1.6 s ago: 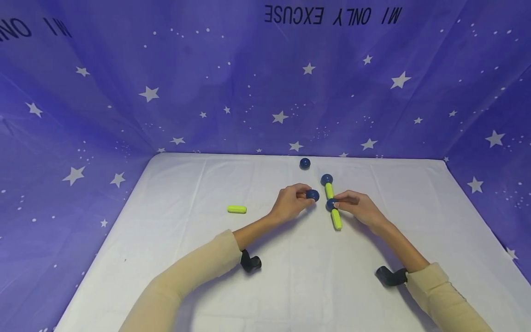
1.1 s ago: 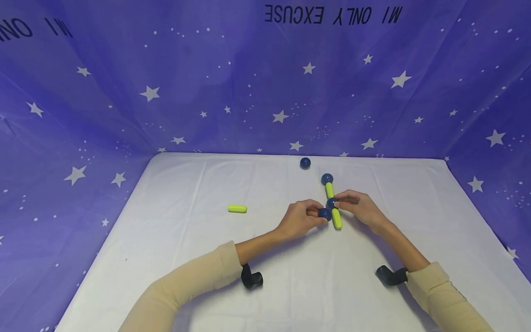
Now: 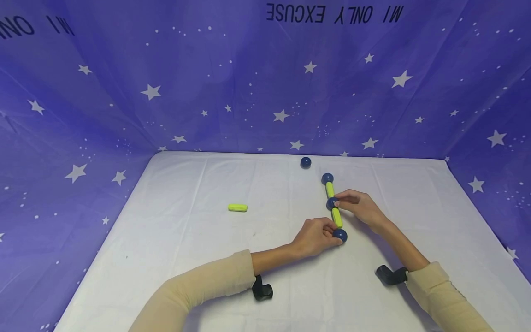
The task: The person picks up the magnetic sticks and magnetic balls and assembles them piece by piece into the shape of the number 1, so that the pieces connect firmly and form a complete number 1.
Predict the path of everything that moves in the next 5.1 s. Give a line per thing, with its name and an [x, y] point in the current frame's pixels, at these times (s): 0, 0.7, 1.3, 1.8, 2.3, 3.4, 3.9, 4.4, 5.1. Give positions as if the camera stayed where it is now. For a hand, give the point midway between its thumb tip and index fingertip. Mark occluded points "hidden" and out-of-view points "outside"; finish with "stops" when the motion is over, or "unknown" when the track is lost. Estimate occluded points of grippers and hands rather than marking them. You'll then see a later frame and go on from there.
yellow-green magnetic stick: [237, 207] [237, 207] [237, 207] [237, 207] [237, 207] [238, 208] [249, 208] [276, 217] [312, 237]
left hand: [340, 238] [339, 236] [339, 236] [323, 228] [281, 203] [236, 208] [247, 211] [273, 222] [311, 241]

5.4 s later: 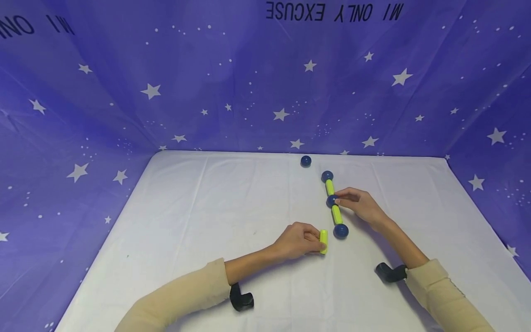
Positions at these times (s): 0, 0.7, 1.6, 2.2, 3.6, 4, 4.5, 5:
yellow-green magnetic stick: [324, 242] [338, 248] [343, 248] stops
left hand: [323, 246] [339, 253] [345, 253] [346, 253] [339, 250] [325, 228] [315, 198] [308, 170]

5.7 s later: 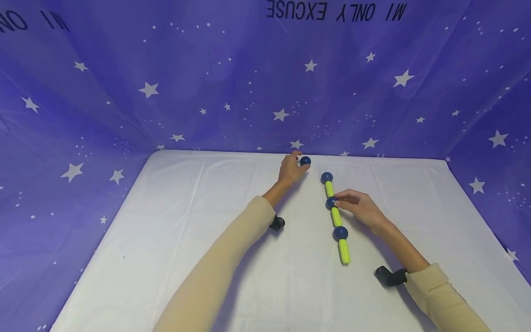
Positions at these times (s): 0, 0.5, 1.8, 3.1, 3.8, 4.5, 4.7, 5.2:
blue magnetic ball: [305, 161] [305, 161] [310, 170] [316, 205] [322, 221] [327, 234] [328, 237] [330, 244]
left hand: [304, 158] [304, 158] [311, 169] [318, 206] [323, 223] [329, 238] [330, 240] [332, 248]

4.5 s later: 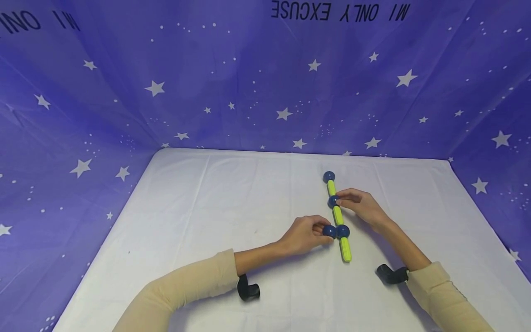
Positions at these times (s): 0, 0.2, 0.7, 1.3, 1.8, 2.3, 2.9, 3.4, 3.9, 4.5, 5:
blue magnetic ball: [329, 231] [330, 235] [332, 241] [335, 249] [336, 254] [337, 257] [337, 261] [337, 261] stops
left hand: [331, 235] [332, 238] [334, 245] [337, 253] [338, 258] [338, 261] [339, 265] stops

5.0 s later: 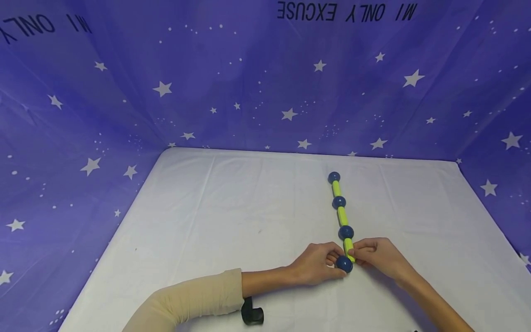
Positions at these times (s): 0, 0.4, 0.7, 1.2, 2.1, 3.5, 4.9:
blue magnetic ball: [344, 265] [348, 269] [350, 271] stops
left hand: [345, 268] [348, 272] [350, 274] [352, 276] [354, 273] stops

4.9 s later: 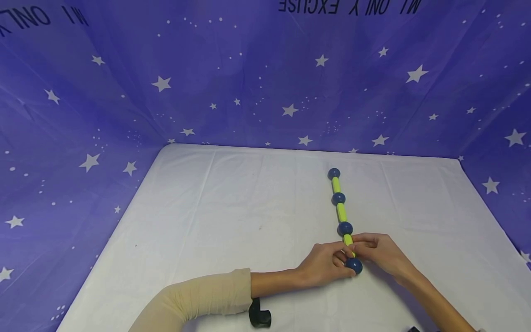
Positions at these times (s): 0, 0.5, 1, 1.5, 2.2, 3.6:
chain of blue magnetic balls and yellow-green sticks: [339, 198] [336, 198] [332, 198] [329, 196] [322, 194] [312, 189]
blue magnetic ball: [345, 229] [343, 229] [339, 227] [335, 226] [329, 223] [318, 217]
yellow-green magnetic stick: [349, 245] [348, 244] [344, 243] [340, 241] [333, 239] [320, 231]
blue magnetic ball: [353, 267] [352, 266] [348, 263] [344, 262] [337, 259] [324, 250]
left hand: [353, 268] [352, 267] [348, 266] [344, 263] [337, 261] [324, 253]
right hand: [350, 245] [349, 243] [345, 241] [340, 240] [334, 238] [322, 231]

